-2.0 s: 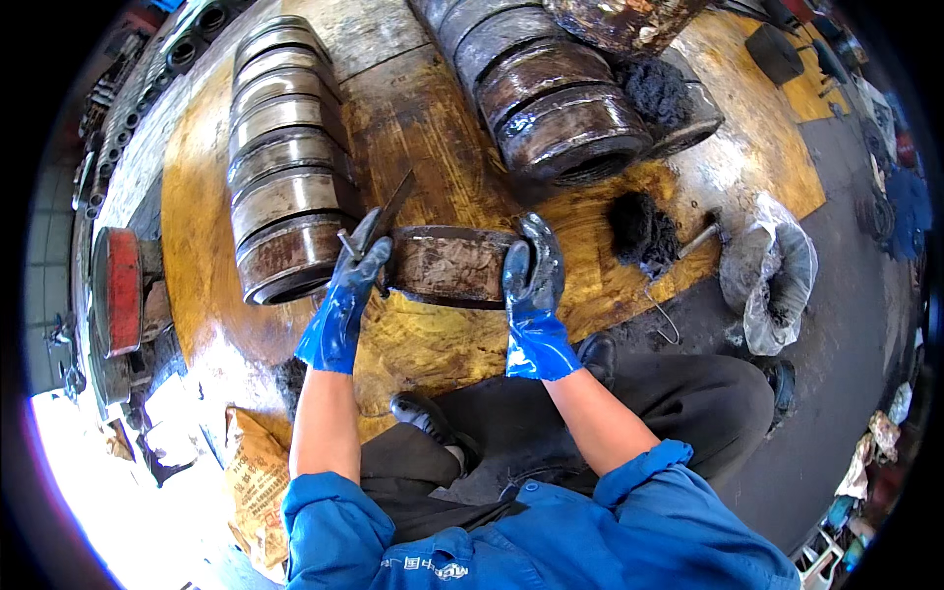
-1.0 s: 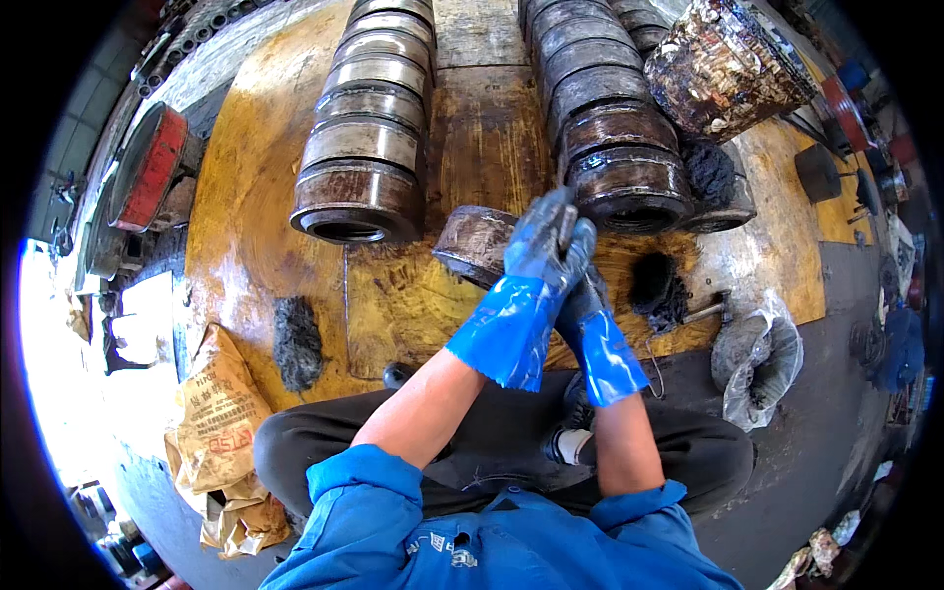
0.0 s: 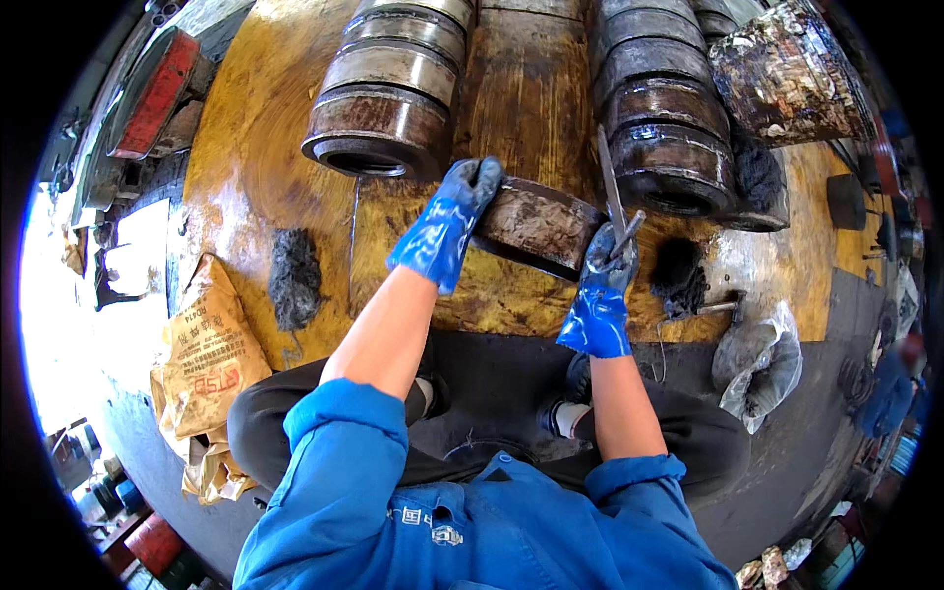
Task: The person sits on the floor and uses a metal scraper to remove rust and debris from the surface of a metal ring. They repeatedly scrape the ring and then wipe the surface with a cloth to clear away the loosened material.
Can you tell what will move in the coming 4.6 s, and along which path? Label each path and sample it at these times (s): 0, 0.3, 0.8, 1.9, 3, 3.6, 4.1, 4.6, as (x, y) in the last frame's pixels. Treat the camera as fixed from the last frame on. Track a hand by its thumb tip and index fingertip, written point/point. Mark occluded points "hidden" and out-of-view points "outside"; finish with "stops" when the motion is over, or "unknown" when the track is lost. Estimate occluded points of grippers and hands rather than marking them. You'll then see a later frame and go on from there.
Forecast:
rusty metal ring housing: (538, 227) (529, 256) (529, 262) (502, 208) stops
flat metal scraper: (609, 183) (588, 170) (589, 170) (548, 101) (467, 251) (425, 247) (445, 257) (462, 266)
thin steel punch: (628, 232) (623, 212) (634, 208) hidden (551, 282) (429, 229) (481, 289) (475, 252)
left hand: (495, 163)/(492, 173) (459, 233)/(468, 238) (450, 248)/(445, 236) (425, 202)/(439, 204) (309, 180)/(342, 168) (295, 136)/(331, 119) (286, 135)/(323, 115) (304, 120)/(344, 101)
right hand: (609, 229)/(614, 218) (594, 215)/(596, 202) (598, 209)/(592, 197) (547, 130)/(545, 135) (546, 249)/(533, 214) (443, 224)/(441, 217) (498, 280)/(498, 278) (488, 258)/(488, 256)

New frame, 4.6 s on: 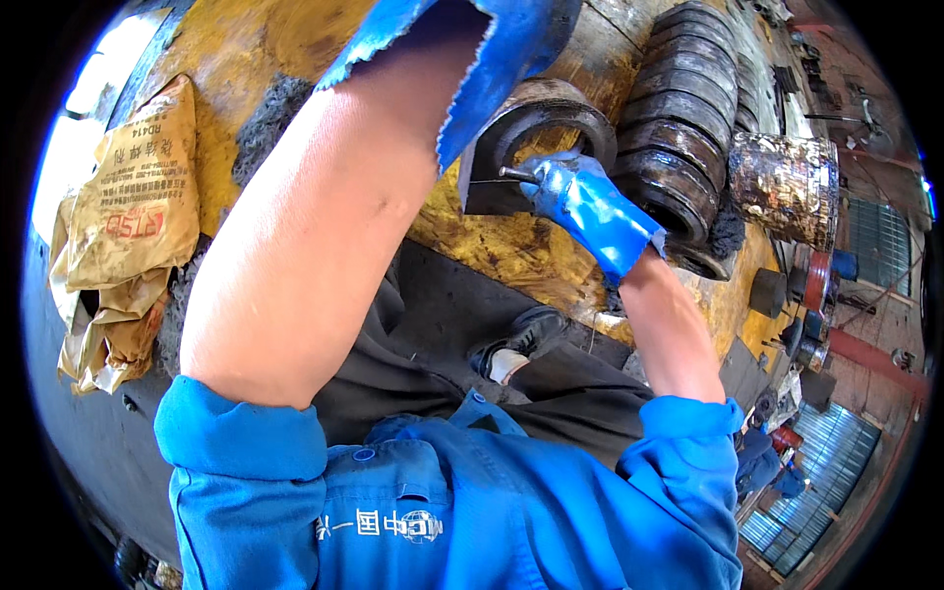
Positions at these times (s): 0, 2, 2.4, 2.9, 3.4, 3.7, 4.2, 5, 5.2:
flat metal scraper: (497, 181) (492, 227) (468, 216) (488, 218) (497, 212) (508, 207) (494, 207) (486, 206) (526, 220)
thin steel punch: (518, 174) hidden (401, 234) (420, 226) (439, 225) (452, 219) (432, 220) (432, 207) (489, 208)
right hand: (530, 184)/(527, 183) (496, 261)/(488, 261) (400, 232)/(432, 241) (405, 244)/(434, 232) (471, 245)/(478, 224) (462, 239)/(475, 223) (480, 237)/(480, 237) (435, 228)/(434, 234) (484, 227)/(479, 223)

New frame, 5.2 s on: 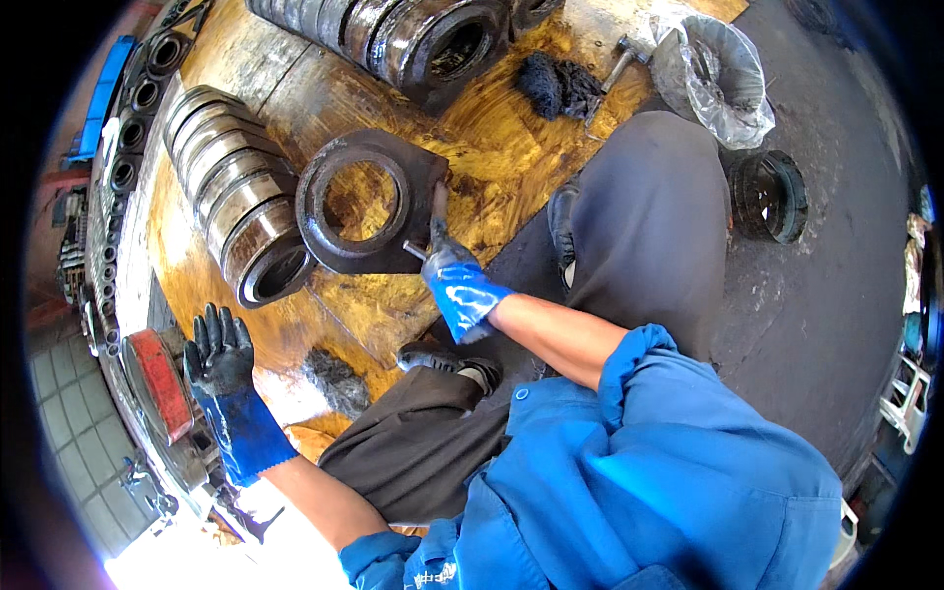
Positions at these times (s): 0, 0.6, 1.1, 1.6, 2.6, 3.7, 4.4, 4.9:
flat metal scraper: (440, 212) (431, 231) (419, 257) (392, 269) (399, 295) (402, 288) (352, 267) (346, 248)
thin steel punch: (416, 251) (410, 271) (402, 291) (351, 290) (379, 321) (394, 323) (392, 348) (375, 333)
left hand: (186, 342)/(196, 316) (187, 351)/(198, 325) (181, 355)/(192, 328) (193, 371)/(202, 347) (187, 370)/(197, 343) (199, 380)/(204, 352) (194, 385)/(198, 356) (188, 386)/(192, 357)
right hand: (431, 260)/(431, 260) (425, 276)/(427, 265) (410, 332)/(419, 314) (382, 341)/(388, 344) (382, 364)/(398, 363) (391, 367)/(399, 366) (413, 286)/(393, 284) (392, 298)/(374, 285)

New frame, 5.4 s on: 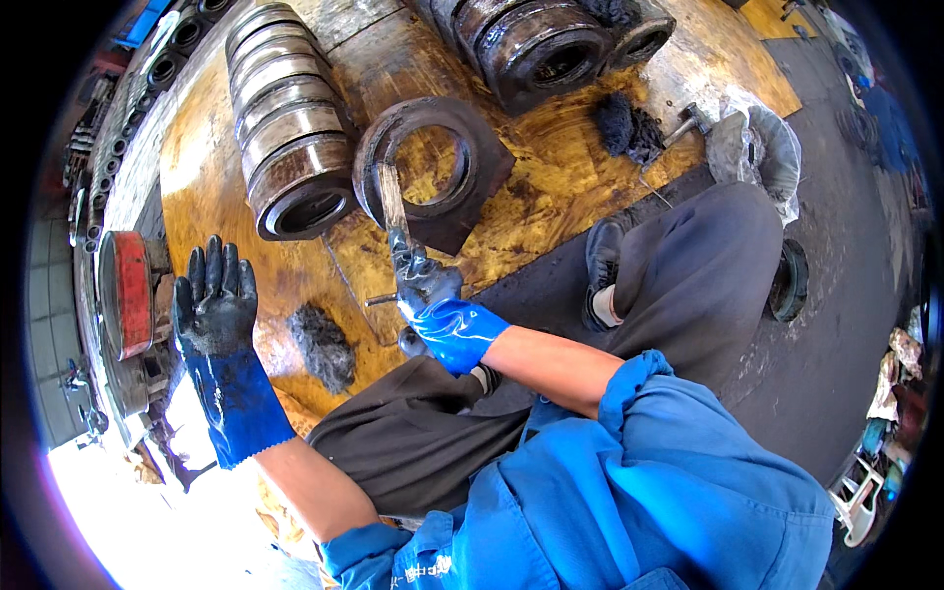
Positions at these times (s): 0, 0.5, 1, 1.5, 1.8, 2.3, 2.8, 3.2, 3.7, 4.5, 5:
flat metal scraper: (391, 199) (407, 164) (392, 169) (412, 136) (407, 130) (436, 129) (390, 208) (394, 226) (429, 240) (464, 185) (432, 146)
thin steel punch: (383, 299) (381, 255) (377, 263) (381, 195) (364, 177) (429, 173) (407, 239) (427, 272) (486, 280) (505, 160) (470, 112)
left hand: (181, 279)/(198, 249) (176, 285)/(192, 253) (178, 279)/(195, 250) (181, 273)/(199, 244) (184, 282)/(198, 251) (182, 282)/(200, 251) (180, 285)/(198, 250) (188, 266)/(208, 230) (194, 262)/(213, 228) (188, 276)/(198, 238) (213, 284)/(225, 247)
right hand: (432, 256)/(411, 241) (426, 237)/(412, 217) (412, 240)/(412, 212) (391, 189)/(419, 167) (382, 164)/(397, 171) (442, 170)/(444, 158) (406, 214)/(397, 207) (425, 253)/(410, 238) (473, 252)/(454, 239) (486, 192)/(487, 192) (467, 145)/(461, 136)

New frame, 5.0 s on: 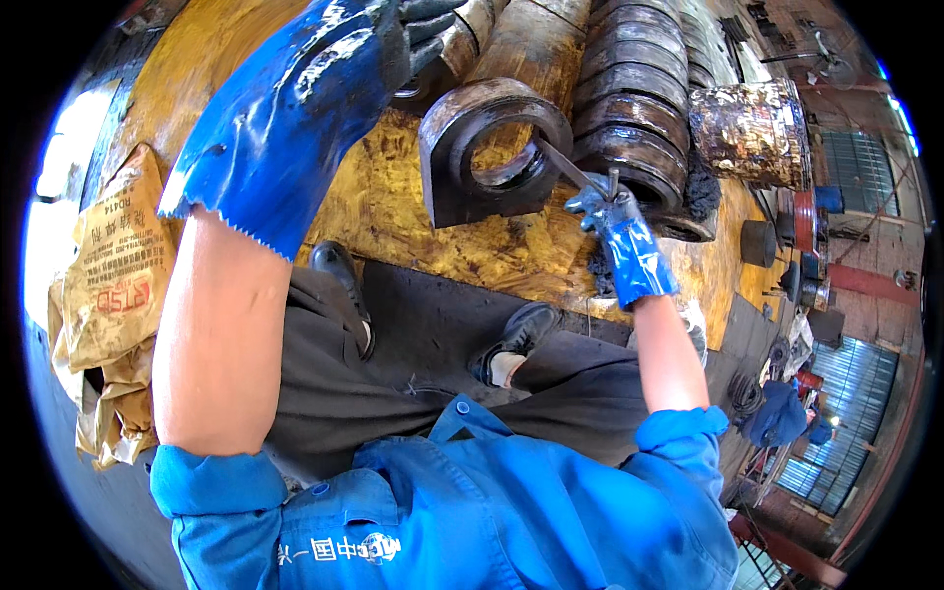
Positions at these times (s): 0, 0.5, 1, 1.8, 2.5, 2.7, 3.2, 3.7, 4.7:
flat metal scraper: (563, 165) (522, 167) (505, 176) (519, 171) (506, 174) (521, 180) hidden hidden hidden
thin steel punch: (614, 183) (539, 175) (522, 196) (555, 164) (522, 158) (526, 185) (526, 179) (523, 167) (519, 146)
left hand: (353, 15)/(402, 11) (365, 32)/(404, 30) (376, 33)/(413, 32) (410, 35)/(434, 37) (450, 23)/(460, 30) (508, 48)/(508, 45) (542, 203)/(540, 156) (528, 174)/(528, 137) (514, 171)/(507, 157)
right hand: (590, 197)/(583, 182) (566, 159)/(560, 151) (538, 172)/(533, 167) (577, 150)/(573, 144) (545, 147)/(541, 150) (550, 176)/(543, 175) (547, 200)/(541, 178) (552, 163)/(546, 146) (626, 314)/(624, 315)

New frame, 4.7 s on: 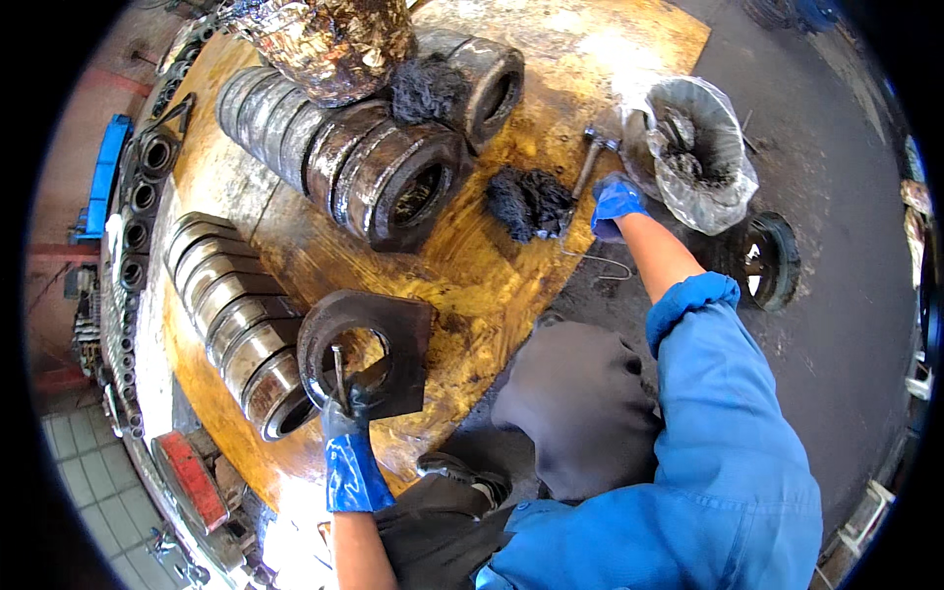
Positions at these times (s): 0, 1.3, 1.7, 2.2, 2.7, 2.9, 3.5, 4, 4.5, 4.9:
thin steel punch: (339, 376) (366, 337) (365, 336) (369, 345) (368, 350) (363, 348) (367, 335) stops
ball-peen hammer: (592, 156) (520, 122) (359, 285) (367, 357) (363, 360) (333, 371) (338, 355) (336, 349) (352, 336) (341, 334)
left hand: (357, 390)/(350, 381) (370, 364)/(370, 362) (373, 365)/(374, 363) (375, 373)/(374, 365) (373, 375)/(371, 365) (371, 379)/(370, 368) (372, 372)/(369, 360) (372, 373)/(372, 363) (375, 368)/(373, 359) (377, 367)/(375, 357)
right hand: (601, 194)/(605, 193) (565, 149)/(569, 152) (400, 343)/(394, 330) (399, 393)/(404, 381) (388, 398)/(397, 390) (381, 413)/(390, 406) (371, 399)/(379, 389) (371, 400)/(375, 392) (382, 388)/(383, 380) (378, 385)/(377, 375)

